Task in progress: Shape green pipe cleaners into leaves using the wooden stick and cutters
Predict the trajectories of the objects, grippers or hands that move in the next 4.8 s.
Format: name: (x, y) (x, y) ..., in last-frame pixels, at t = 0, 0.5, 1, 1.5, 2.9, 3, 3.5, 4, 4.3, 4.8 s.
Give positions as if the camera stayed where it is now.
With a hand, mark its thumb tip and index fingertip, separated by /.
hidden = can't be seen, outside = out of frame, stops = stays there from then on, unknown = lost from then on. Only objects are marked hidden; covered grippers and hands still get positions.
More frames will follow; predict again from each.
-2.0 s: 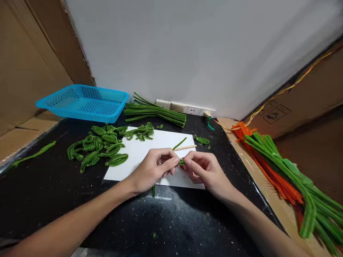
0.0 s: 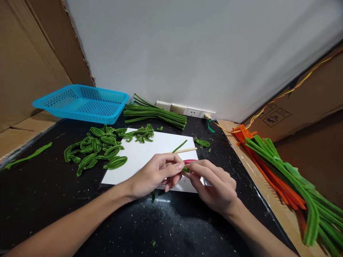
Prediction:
small green pipe cleaner leaf: (185, 169) hidden hidden hidden (182, 169) (183, 170) (184, 167) (185, 175) (182, 163) (178, 164)
left hand: (190, 164)/(182, 175) (191, 170)/(182, 177) (191, 170)/(182, 174) (184, 177)/(189, 179) (188, 163)/(176, 177) (188, 166)/(177, 178) (182, 160)/(176, 170) (189, 167)/(180, 179) (181, 156)/(180, 162) (173, 165)/(176, 165)
right hand: (190, 172)/(185, 169) (196, 183)/(179, 174) (188, 173)/(183, 177) (186, 169)/(190, 180) (184, 172)/(184, 177) (184, 172)/(183, 177) (184, 170)/(181, 173) (189, 181)/(189, 181) (190, 165)/(187, 169) (184, 165)/(181, 171)

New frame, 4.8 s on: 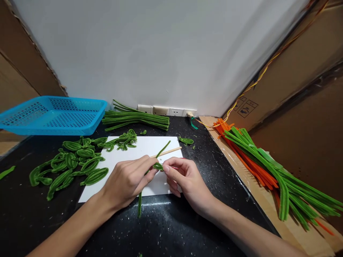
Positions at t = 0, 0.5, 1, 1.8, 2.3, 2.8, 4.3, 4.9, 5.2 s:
small green pipe cleaner leaf: (158, 166) (162, 168) (164, 169) (165, 167) (165, 165) (166, 168) (193, 134) hidden hidden
left hand: (154, 169)/(158, 168) (160, 173)/(153, 185) (167, 173)/(155, 188) (164, 169)/(153, 187) (163, 169)/(161, 177) (161, 164)/(156, 180) (142, 149)/(145, 149) (159, 174)/(165, 171) (154, 168)/(158, 168)
right hand: (161, 167)/(162, 173) (167, 173)/(161, 170) (169, 170)/(168, 176) (166, 169)/(168, 183) (168, 161)/(174, 177) (170, 167)/(163, 164) (194, 137)/(194, 130) (184, 150)/(179, 149) (205, 135)/(202, 135)

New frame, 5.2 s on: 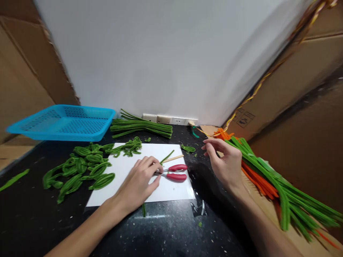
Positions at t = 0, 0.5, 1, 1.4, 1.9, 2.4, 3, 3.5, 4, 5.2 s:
red-handled cutters: (173, 173) (173, 173) (173, 173) (173, 173) (173, 173) (176, 177) (187, 162) (184, 160) (183, 159) (187, 144)
short green pipe cleaner piece: (166, 158) (166, 158) (166, 158) (166, 158) (160, 164) (158, 165) (166, 153) (164, 155) (157, 150) (147, 139)
tiny curved green pipe cleaner scrap: hidden hidden hidden hidden hidden (156, 162) (162, 151) (172, 180) stops
left hand: (158, 174)/(163, 175) (157, 174)/(159, 176) (158, 174)/(161, 172) (159, 173)/(159, 172) (164, 180)/(163, 166) (154, 167)/(157, 163) (153, 165)/(156, 153) (165, 166)/(168, 161) (158, 157)/(162, 159) (150, 154)/(151, 152)
right hand: (207, 144)/(203, 144) (207, 143)/(204, 146) (210, 143)/(206, 145) (181, 165)/(177, 166) (171, 187)/(167, 171) (175, 183)/(168, 170) (190, 157)/(181, 153) (192, 153)/(178, 157) (181, 165)/(178, 159) (191, 162)/(185, 144)

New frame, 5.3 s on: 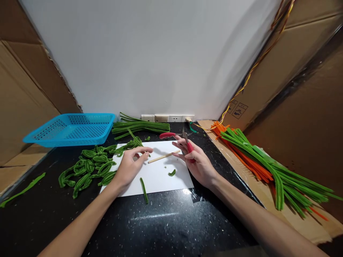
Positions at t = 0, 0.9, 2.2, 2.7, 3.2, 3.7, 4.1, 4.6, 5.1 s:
red-handled cutters: (181, 138) (185, 151) (198, 149) (210, 149) (206, 150) (185, 159) (183, 162) (180, 163) (184, 157)
short green pipe cleaner piece: (133, 136) (155, 155) stops
long green pipe cleaner: hidden hidden hidden hidden (136, 105) (118, 87) (120, 79) (134, 107) (162, 128)
left hand: (150, 152)/(153, 151) (145, 153)/(150, 156) (124, 128)/(124, 128) (122, 126)/(121, 130) (114, 112)/(112, 114) (113, 118)/(117, 116) (111, 104)/(111, 107) (146, 125)/(141, 126) (143, 144)/(144, 144)
right hand: (185, 157)/(181, 144) (190, 156)/(182, 138) (207, 134)/(203, 145) (211, 132)/(188, 133) (181, 155)/(174, 152) (175, 169)/(173, 176) (176, 176)/(171, 179) (175, 174)/(177, 178) (180, 165)/(180, 176)

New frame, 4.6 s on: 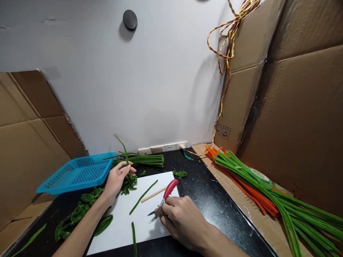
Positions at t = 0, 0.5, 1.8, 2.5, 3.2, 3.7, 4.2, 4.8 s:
red-handled cutters: (165, 199) (160, 194) (162, 183) (158, 191) (160, 192) (157, 198) stops
long green pipe cleaner: (124, 148) (148, 163) (146, 164) (150, 168) (157, 170) (159, 178) (170, 186) (188, 183)
left hand: (134, 163)/(132, 164) (130, 182)/(132, 182) (129, 181)/(133, 190) (135, 183)/(137, 193) (138, 185)/(139, 198) (142, 188)/(143, 199) (154, 204)/(155, 207) (144, 189)/(147, 184)
right hand: (163, 213)/(166, 218) (162, 203)/(165, 216) (175, 188)/(174, 186) (172, 193)/(169, 184) (169, 192)/(166, 186) (174, 179)/(169, 169) (170, 185)/(165, 177) (171, 175)/(166, 180)

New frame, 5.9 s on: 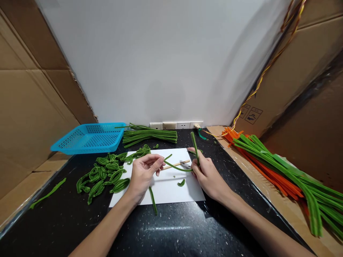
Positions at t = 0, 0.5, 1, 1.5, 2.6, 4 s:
long green pipe cleaner: (192, 169) (186, 172) (185, 174) (187, 167) (183, 156) (177, 158)
left hand: (165, 158)/(163, 160) (168, 161)/(166, 163) (167, 162)/(166, 157) (161, 156)/(159, 157) (161, 157)/(158, 159) (158, 157)/(157, 158)
right hand: (193, 162)/(188, 150) (191, 170)/(178, 167) (191, 174)/(176, 168) (192, 166)/(184, 160) (191, 157)/(191, 154) (192, 160)/(192, 156)

